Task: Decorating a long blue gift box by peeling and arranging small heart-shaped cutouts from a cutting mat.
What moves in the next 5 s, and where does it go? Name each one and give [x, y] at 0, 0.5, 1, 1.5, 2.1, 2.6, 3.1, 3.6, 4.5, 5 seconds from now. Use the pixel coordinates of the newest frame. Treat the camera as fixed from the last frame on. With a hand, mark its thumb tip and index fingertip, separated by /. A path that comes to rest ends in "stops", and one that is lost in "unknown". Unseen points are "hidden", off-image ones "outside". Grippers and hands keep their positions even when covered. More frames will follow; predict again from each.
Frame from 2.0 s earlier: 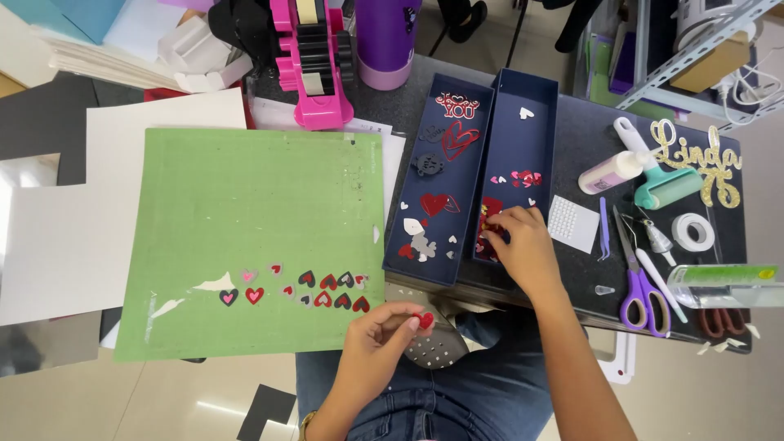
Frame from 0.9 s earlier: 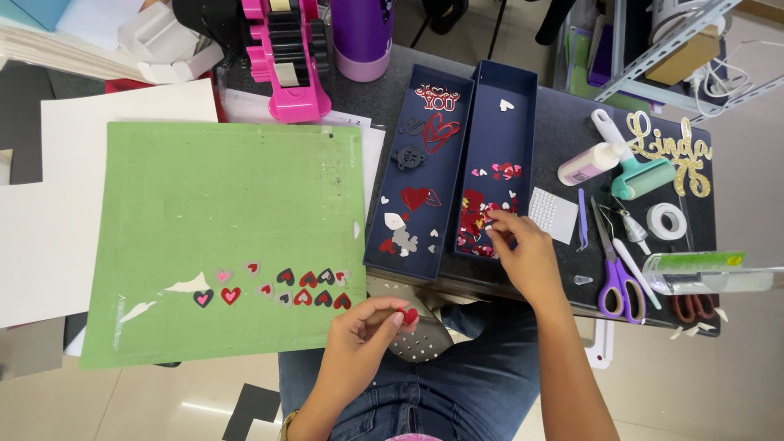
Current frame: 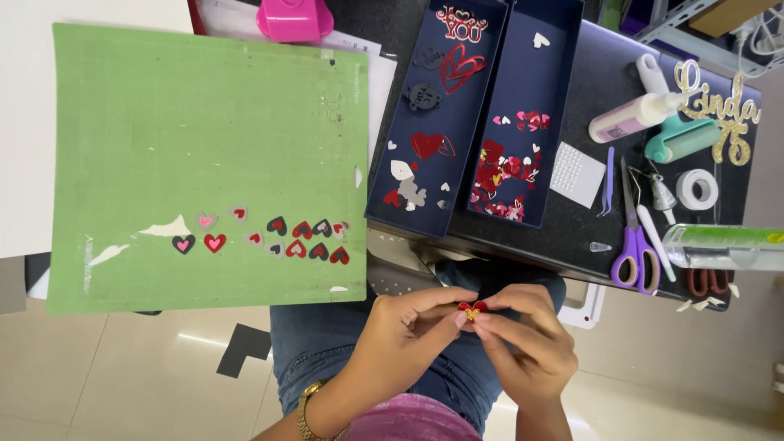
red heart cutout: [472, 307] [471, 308] hidden hidden [563, 248] stops
small gold heart cutout: [472, 314] [473, 314] [581, 290] [601, 296] hidden hidden hidden hidden hidden hidden
purple tweezers: [609, 181] [609, 181] [609, 181] [609, 181] [609, 181] [651, 191] [611, 219] [604, 211] [611, 205] [611, 205]
small clear glue cap: [600, 246] [600, 246] [600, 246] [600, 246] [600, 246] [600, 246] [600, 246] [600, 246] [664, 159] [715, 88]
white sheet of adhesive foam dots: [577, 174] [577, 174] [577, 174] [577, 174] [577, 174] [577, 174] [578, 184] [599, 188] [610, 188] [610, 188]
left hand: [464, 318]/[475, 296] [465, 315]/[477, 281] [551, 265]/[550, 272] [621, 282]/[636, 264] [583, 271]/[590, 262] [601, 194]/[608, 188] [577, 215]/[573, 207] [588, 201]/[588, 201] [560, 227]/[560, 224] [524, 214]/[520, 211]
right hand: [475, 322]/[479, 315] [467, 320]/[476, 306] [579, 296]/[591, 293] [606, 303]/[624, 293] [652, 255]/[647, 246] [642, 221]/[638, 220] [595, 245]/[594, 244] [586, 232]/[594, 224] [616, 220]/[605, 223] [733, 99]/[729, 80]

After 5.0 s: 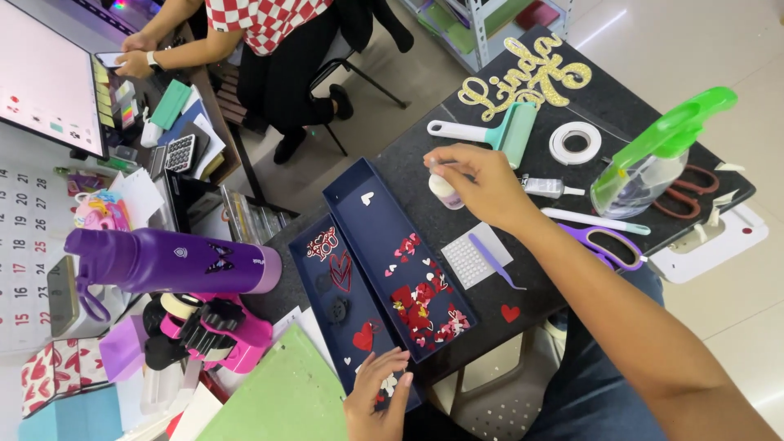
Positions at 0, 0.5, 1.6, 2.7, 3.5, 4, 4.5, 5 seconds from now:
small gold heart cutout: hidden hidden hidden hidden hidden hidden [465, 380] outside
purple tweezers: [492, 261] [492, 261] [517, 248] [529, 278] [530, 281] [552, 283] [573, 372] outside
white sheet of adhesive foam dots: [475, 255] [475, 255] [473, 257] [488, 254] stops
left hand: [407, 370]/[410, 364] [417, 358]/[418, 349] [482, 296]/[475, 295] [504, 307]/[500, 302] [505, 312]/[500, 308] [500, 308]/[497, 304] [473, 386]/[475, 373] outside
right hand: [437, 169]/[425, 161] [440, 174]/[428, 166] [523, 275]/[514, 275] [512, 283]/[504, 277] [512, 290]/[505, 286] [531, 296]/[522, 288] [544, 391]/[529, 375] outside

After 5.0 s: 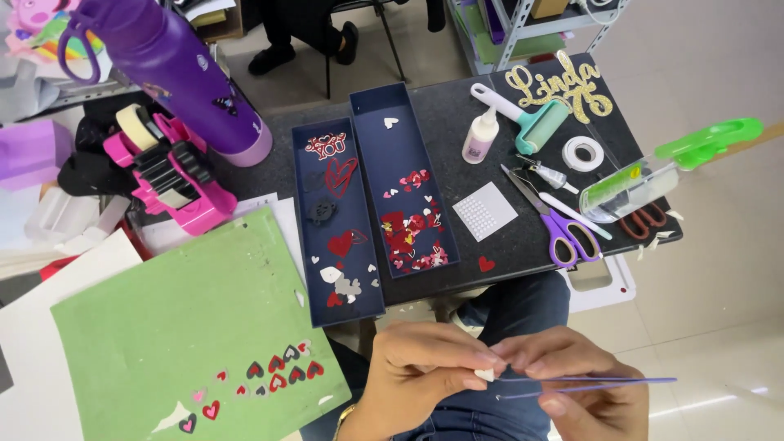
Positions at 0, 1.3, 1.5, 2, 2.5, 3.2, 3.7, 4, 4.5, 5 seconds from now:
small gold heart cutout: [485, 374] [482, 373] [475, 365] [422, 336] [440, 346] [460, 377] [457, 429] outside outside [474, 435]
purple tweezers: [588, 383] [573, 413] [563, 407] [523, 206] [512, 223] stops
left hand: [490, 381]/[496, 361] [487, 376]/[491, 362] [480, 370]/[484, 351] [425, 339]/[432, 325] [444, 351]/[442, 338] [458, 385]/[456, 375] [458, 435]/[464, 415] outside/[466, 433] outside [476, 440]/[476, 428]
right hand: [545, 397]/[530, 371] [529, 399]/[524, 382] [521, 396]/[517, 379] [520, 229]/[530, 212] [455, 360]/[471, 351] [463, 380]/[464, 377] [462, 433]/[460, 428] outside outside [483, 439]/[482, 430]

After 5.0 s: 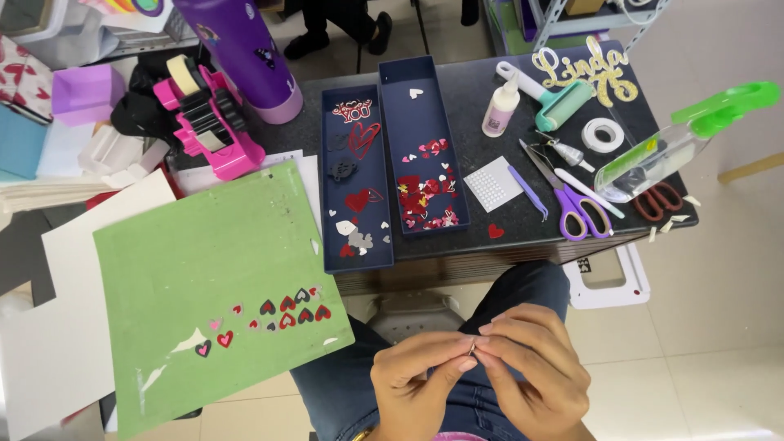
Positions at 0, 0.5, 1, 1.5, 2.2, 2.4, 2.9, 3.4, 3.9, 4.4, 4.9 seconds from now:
red heart cutout: [495, 232] [495, 232] [495, 232] [495, 232] [495, 232] [495, 232] [495, 232] [495, 232] [501, 250] [509, 275] [462, 294]
small gold heart cutout: [472, 347] [465, 321] [461, 317] [458, 318] [444, 319] [448, 321] [463, 315] [499, 314] [580, 297] [554, 309] [544, 349]
left hand: [473, 354]/[474, 343] [467, 332]/[466, 319] [460, 327]/[458, 313] [458, 327]/[456, 310] [445, 326]/[449, 312] [453, 332]/[449, 314] [471, 328]/[465, 312] [475, 310]/[467, 272] [491, 253]/[501, 243] [499, 275]/[505, 274] [466, 292]/[459, 297]
right hand: [480, 347]/[479, 340] [473, 319]/[473, 313] [469, 314]/[466, 308] [459, 312]/[461, 307] [504, 306]/[492, 318] [483, 314]/[487, 312] [471, 315]/[472, 317] [502, 311]/[509, 314] [582, 303]/[583, 301] [556, 308]/[554, 316] [547, 350]/[551, 343]

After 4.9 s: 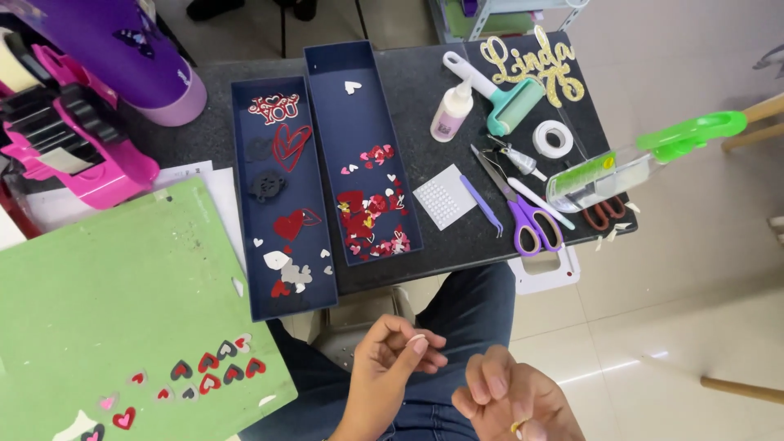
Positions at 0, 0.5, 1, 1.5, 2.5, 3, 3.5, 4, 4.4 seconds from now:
red heart cutout: [418, 338] [422, 355] [427, 377] [434, 407] [422, 406] [428, 409] stops
small gold heart cutout: [518, 428] [506, 398] [507, 398] [495, 412] [463, 426] [441, 410] stops
left hand: [422, 339]/[415, 343] outside/[498, 407] [475, 437]/[493, 425] [424, 406]/[434, 401] [444, 424]/[428, 386] [443, 420]/[431, 387] [444, 412]/[432, 389] [444, 415]/[431, 393] [448, 418]/[433, 392]
right hand: [521, 430]/[525, 417] [509, 401]/[513, 401] [511, 408]/[511, 402] [497, 415]/[496, 411] [464, 429]/[469, 427] [444, 412]/[453, 415] [441, 409]/[453, 414] [440, 408]/[456, 414] [441, 407]/[460, 413]

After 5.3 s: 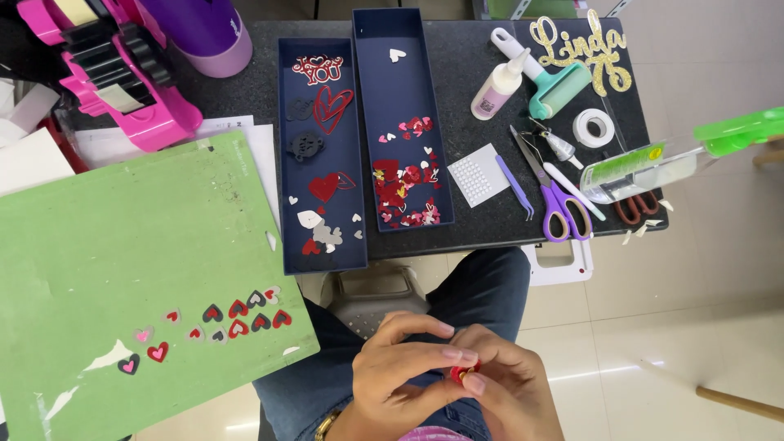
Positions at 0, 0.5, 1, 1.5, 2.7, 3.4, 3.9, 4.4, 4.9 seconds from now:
red heart cutout: [462, 374] [462, 371] [406, 359] [212, 277] [193, 267] stops
small gold heart cutout: [463, 375] [373, 341] [281, 306] [213, 280] [193, 268] stops
small gray heart cutout: hidden hidden hidden hidden hidden [287, 288] [237, 336] [223, 338] [222, 336]
left hand: [476, 377]/[460, 354] [469, 381]/[463, 354] [375, 387]/[371, 366] [216, 289]/[194, 274] [316, 237]/[313, 229] [280, 293]/[285, 286] [234, 343]/[235, 337] [219, 344]/[216, 334] [223, 344]/[224, 324]
right hand: [466, 372]/[460, 374] [467, 373]/[462, 369] [405, 362]/[405, 362] [403, 345]/[392, 341] [467, 338]/[465, 328] [401, 199]/[398, 185] [421, 194]/[398, 191] [392, 197]/[400, 190] [300, 320]/[291, 304]

